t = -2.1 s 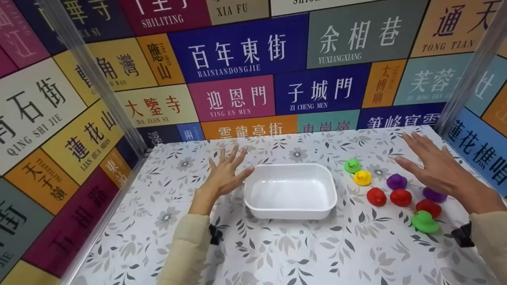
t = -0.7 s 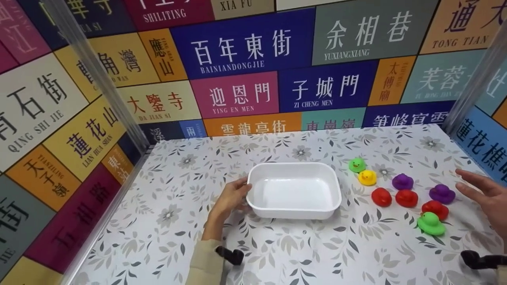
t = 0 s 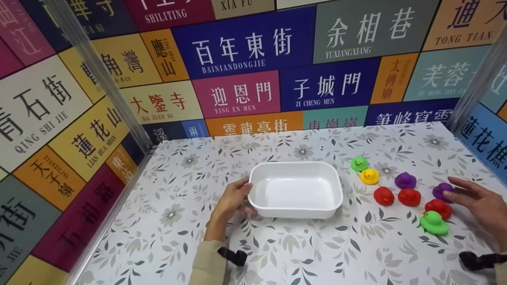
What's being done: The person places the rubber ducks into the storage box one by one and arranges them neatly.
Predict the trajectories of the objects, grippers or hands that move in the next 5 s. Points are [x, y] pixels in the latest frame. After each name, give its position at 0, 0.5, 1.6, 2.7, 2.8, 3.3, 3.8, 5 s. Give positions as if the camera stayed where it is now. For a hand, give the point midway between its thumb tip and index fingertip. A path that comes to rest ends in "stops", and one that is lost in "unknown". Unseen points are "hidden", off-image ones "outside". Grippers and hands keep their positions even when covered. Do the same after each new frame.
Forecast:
purple rubber duck: [444, 192] [446, 191] [434, 176] [376, 169] [368, 169] [335, 167] [303, 166] [269, 171]
right hand: [452, 179] [449, 181] [438, 166] [379, 162] [372, 162] [338, 160] [306, 160] [272, 165]

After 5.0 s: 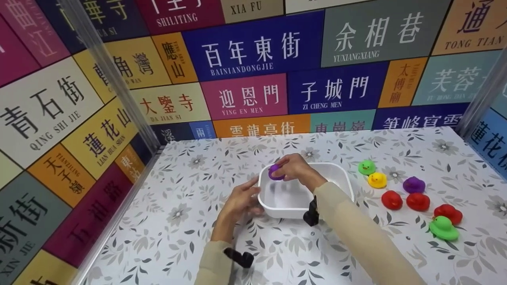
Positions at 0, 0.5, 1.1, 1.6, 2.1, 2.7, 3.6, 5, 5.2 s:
purple rubber duck: [276, 173] [274, 174] [273, 179] [273, 184] stops
right hand: [279, 167] [277, 170] [274, 175] [277, 173] [283, 163] [309, 166] [407, 172] [456, 201] [451, 203]

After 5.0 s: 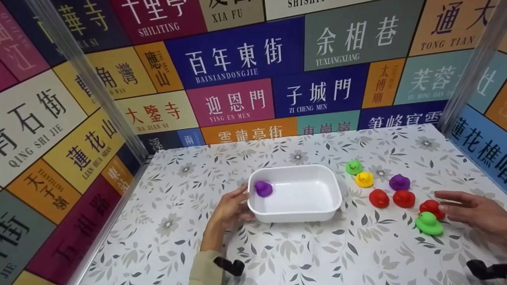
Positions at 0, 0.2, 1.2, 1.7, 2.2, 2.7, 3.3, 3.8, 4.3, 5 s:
red rubber duck: [432, 209] [431, 209] [418, 189] [411, 178] [375, 161] [330, 157] [295, 170] [283, 177] [281, 184] [281, 186]

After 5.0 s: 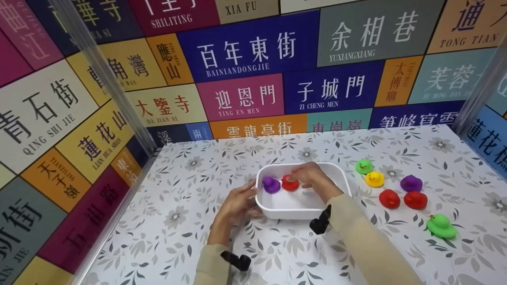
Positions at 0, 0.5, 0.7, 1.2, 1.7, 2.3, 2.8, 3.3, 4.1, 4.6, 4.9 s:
large green rubber duck: [441, 226] [441, 226] [441, 226] [441, 226] [441, 226] [441, 226] [442, 227] [442, 227] [430, 212] [410, 194] [393, 183]
right hand: [294, 173] [307, 170] [321, 171] [377, 174] [424, 176] [437, 194] [441, 213] [439, 215] [432, 203] [408, 184] [392, 175]

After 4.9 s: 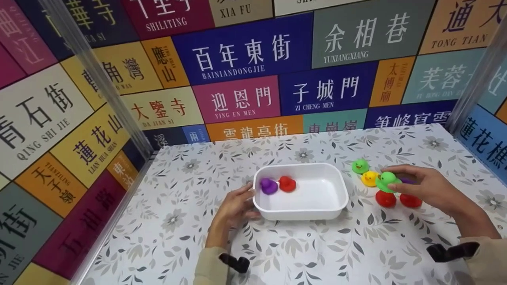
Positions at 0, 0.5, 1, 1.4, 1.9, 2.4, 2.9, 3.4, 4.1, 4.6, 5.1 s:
large green rubber duck: [388, 182] [359, 171] [340, 163] [325, 165] [307, 171] [303, 176] [304, 182] stops
right hand: [387, 174] [360, 164] [340, 155] [326, 158] [309, 164] [305, 170] [306, 175] [307, 174] [324, 162] [361, 162] [390, 171]

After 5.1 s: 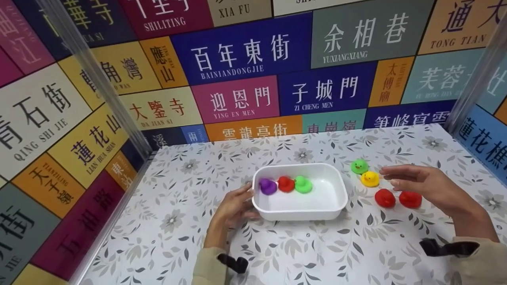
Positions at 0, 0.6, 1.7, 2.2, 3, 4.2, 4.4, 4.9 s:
red rubber duck: [410, 199] [410, 199] [410, 199] [405, 196] [391, 181] [337, 171] [327, 170] [316, 174]
right hand: [389, 171] [415, 179] [414, 191] [409, 188] [393, 176] [337, 165] [328, 164] [318, 166]

